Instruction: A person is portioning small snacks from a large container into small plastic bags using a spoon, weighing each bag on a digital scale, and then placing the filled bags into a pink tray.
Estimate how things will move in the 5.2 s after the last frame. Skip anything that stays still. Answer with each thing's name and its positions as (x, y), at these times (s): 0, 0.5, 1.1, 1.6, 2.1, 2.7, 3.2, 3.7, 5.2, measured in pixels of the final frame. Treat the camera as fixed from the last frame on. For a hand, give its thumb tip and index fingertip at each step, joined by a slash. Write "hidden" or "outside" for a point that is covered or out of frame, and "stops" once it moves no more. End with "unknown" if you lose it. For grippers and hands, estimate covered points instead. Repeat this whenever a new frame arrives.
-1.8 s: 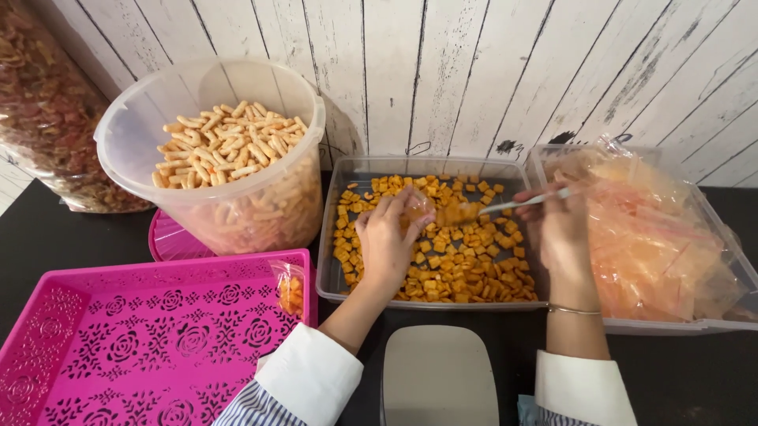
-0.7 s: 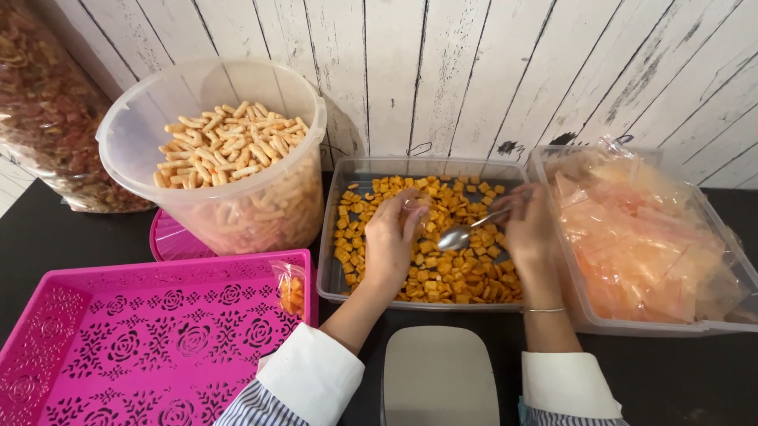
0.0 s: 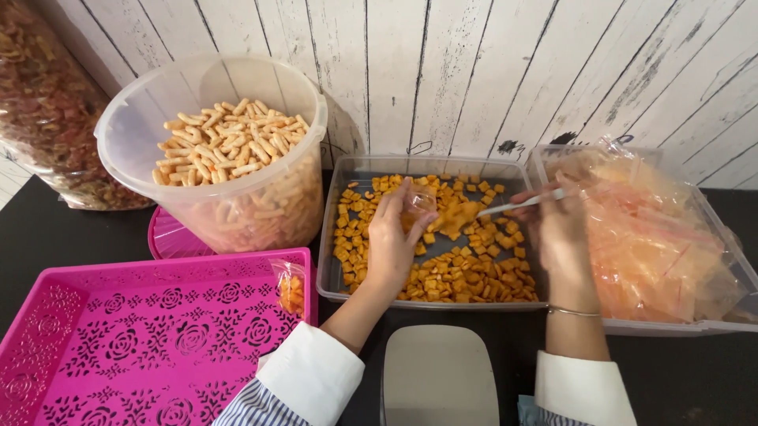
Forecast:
metal spoon: (500, 208) (481, 203) (501, 196) (448, 233) (499, 200) (474, 190) (510, 198) (468, 231) (465, 240)
small clear zip bag: (417, 208) (429, 222) (417, 212) (409, 205) (413, 205) (423, 210) (413, 208) (412, 210) (423, 233)
left hand: (436, 213)/(407, 181) (449, 233)/(426, 194) (431, 209)/(411, 190) (422, 204)/(398, 179) (428, 206)/(400, 178) (438, 217)/(410, 186) (423, 205)/(415, 192) (425, 205)/(410, 185) (456, 218)/(429, 214)
right hand: (548, 188)/(544, 184) (521, 182)/(521, 177) (561, 182)/(570, 173) (477, 214)/(473, 208) (556, 183)/(555, 180) (514, 185)/(518, 177) (554, 179)/(556, 176) (504, 208)/(505, 203) (490, 234)/(501, 224)

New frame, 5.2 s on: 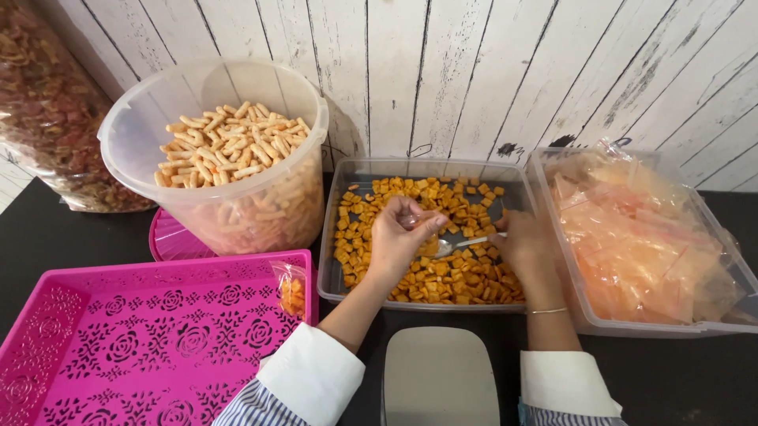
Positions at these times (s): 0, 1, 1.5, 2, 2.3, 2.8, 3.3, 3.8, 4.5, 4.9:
metal spoon: (464, 243) (482, 245) stops
small clear zip bag: (423, 234) (445, 241) (446, 248) (446, 251) (446, 254) (452, 285) (446, 388) (442, 401) stops
left hand: (456, 220)/(429, 216) (458, 236)/(443, 218) (450, 231)/(443, 225) (443, 224)/(437, 231) (446, 227)/(438, 222) (441, 246)/(442, 260) (421, 358)/(424, 345) (420, 348)/(422, 331) (400, 330)/(401, 337) (427, 379)/(427, 360)
right hand: (489, 236)/(500, 227) (450, 235)/(453, 233) (445, 233)/(446, 233) (446, 225)/(440, 236) (447, 225)/(442, 234) (461, 258)/(466, 253) (452, 364)/(459, 349) (472, 350)/(478, 328) (469, 347)/(469, 338) (438, 374)/(440, 351)

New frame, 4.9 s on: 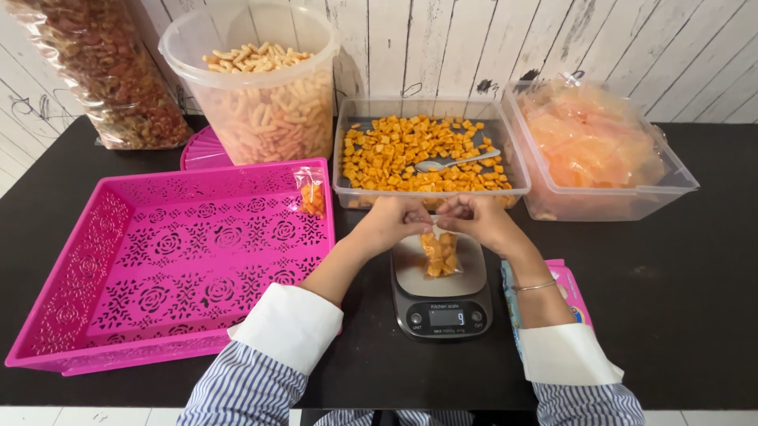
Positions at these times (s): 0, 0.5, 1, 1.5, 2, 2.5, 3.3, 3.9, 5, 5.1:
small clear zip bag: (439, 250) (395, 198) (288, 205) (307, 193) stops
small clear zip bag: hidden hidden hidden hidden hidden hidden (632, 116) (426, 119) (406, 139) (411, 149)
left hand: (428, 231)/(428, 221) (379, 177)/(384, 174) (265, 201)/(279, 190) (296, 171)/(295, 172) (279, 166)/(286, 159) (417, 191)/(400, 193) (426, 175)/(405, 186) (404, 132)/(409, 136) (416, 159)/(409, 159) (417, 163)/(409, 163)
right hand: (437, 227)/(437, 214) (471, 198)/(471, 194) (491, 193)/(489, 199) (501, 198)/(498, 200) (499, 197)/(497, 198) (601, 148)/(598, 157) (642, 127)/(644, 113) (438, 138)/(439, 113) (412, 153)/(410, 144) (413, 155)/(409, 149)

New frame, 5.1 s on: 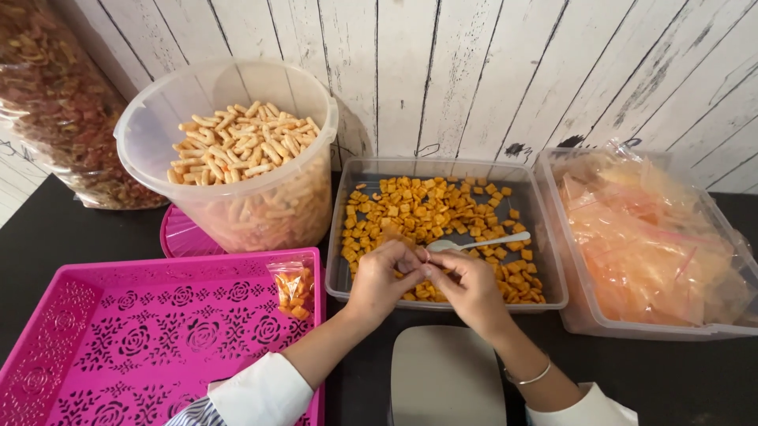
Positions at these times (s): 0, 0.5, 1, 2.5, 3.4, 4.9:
metal spoon: (478, 244) (478, 244) (478, 244) (477, 244) (494, 236) (468, 259)
small clear zip bag: (419, 256) (430, 268) (432, 266) (419, 259) (414, 260) (431, 262)
left hand: (427, 270)/(416, 270) (441, 277)/(415, 227) (448, 296)/(431, 221) (432, 282)/(411, 248) (422, 255)/(413, 251) (430, 266)/(426, 264)
right hand: (422, 267)/(417, 258) (447, 269)/(439, 266) (446, 261)/(449, 253) (496, 248)/(502, 241) (550, 217)/(553, 210) (431, 257)/(434, 264)

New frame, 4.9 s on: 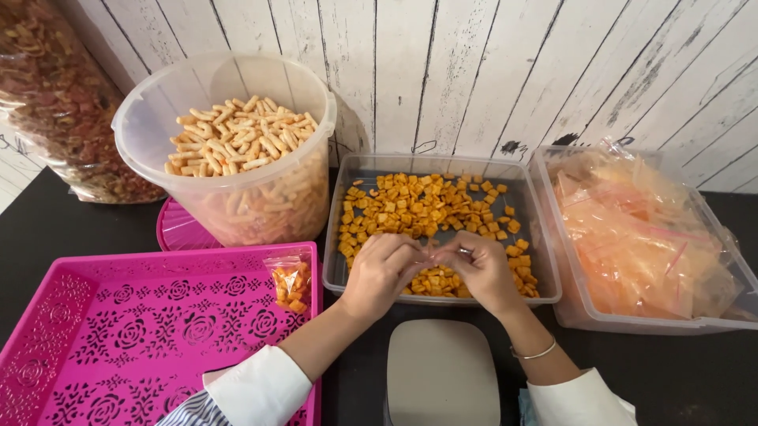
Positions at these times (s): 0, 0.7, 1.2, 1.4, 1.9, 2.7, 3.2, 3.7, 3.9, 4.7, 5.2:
metal spoon: (464, 251) (489, 245) (471, 246) (471, 246) (492, 227) (450, 237) (492, 218) (453, 246) (465, 240) (469, 220) (472, 213)
small clear zip bag: (428, 256) (413, 240) (410, 241) (408, 241) (409, 244) (411, 251) (403, 238) (398, 235) (399, 232) (407, 237) (401, 232)
left hand: (426, 260)/(423, 257) (421, 251)/(406, 241) (418, 251)/(408, 233) (418, 251)/(408, 234) (421, 253)/(410, 231) (423, 267)/(410, 225) (418, 248)/(402, 220) (412, 238)/(394, 206) (411, 238)/(389, 202) (422, 247)/(397, 205) (417, 240)/(390, 200)
right hand: (428, 251)/(430, 257) (501, 215)/(482, 217) (503, 222)/(485, 231) (505, 222)/(489, 229) (545, 206)/(527, 214) (480, 226)/(465, 232) (558, 221)/(531, 222) (485, 226)/(468, 234) (506, 220)/(491, 227) (519, 226)/(503, 226) (524, 231)/(508, 222)

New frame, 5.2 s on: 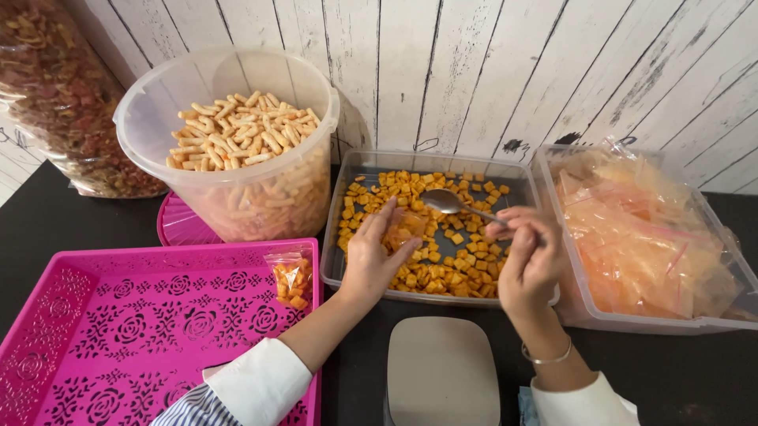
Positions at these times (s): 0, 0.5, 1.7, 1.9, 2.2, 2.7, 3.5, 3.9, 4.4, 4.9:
metal spoon: (476, 212) (450, 246) (464, 228) (444, 232) (458, 220) (481, 227) (459, 247) (478, 235) (497, 216) (477, 222)
small clear zip bag: (404, 230) (400, 229) (411, 242) (409, 243) (408, 233) (400, 240) (412, 245) (408, 238) (413, 251) (411, 254)
left hand: (420, 238)/(393, 197) (412, 233)/(392, 197) (421, 260)/(408, 211) (416, 266)/(404, 210) (413, 246)/(393, 197) (396, 234)/(394, 197) (400, 228)/(400, 219) (412, 240)/(404, 221) (415, 243)/(409, 243) (416, 245)/(408, 244)
right hand: (528, 230)/(512, 221) (485, 226)/(470, 233) (498, 214)/(489, 217) (474, 229)/(465, 229) (510, 247)/(500, 241) (523, 209)/(514, 215) (477, 242)/(485, 229) (522, 212)/(507, 215) (564, 202)/(542, 210) (540, 201)/(520, 214)

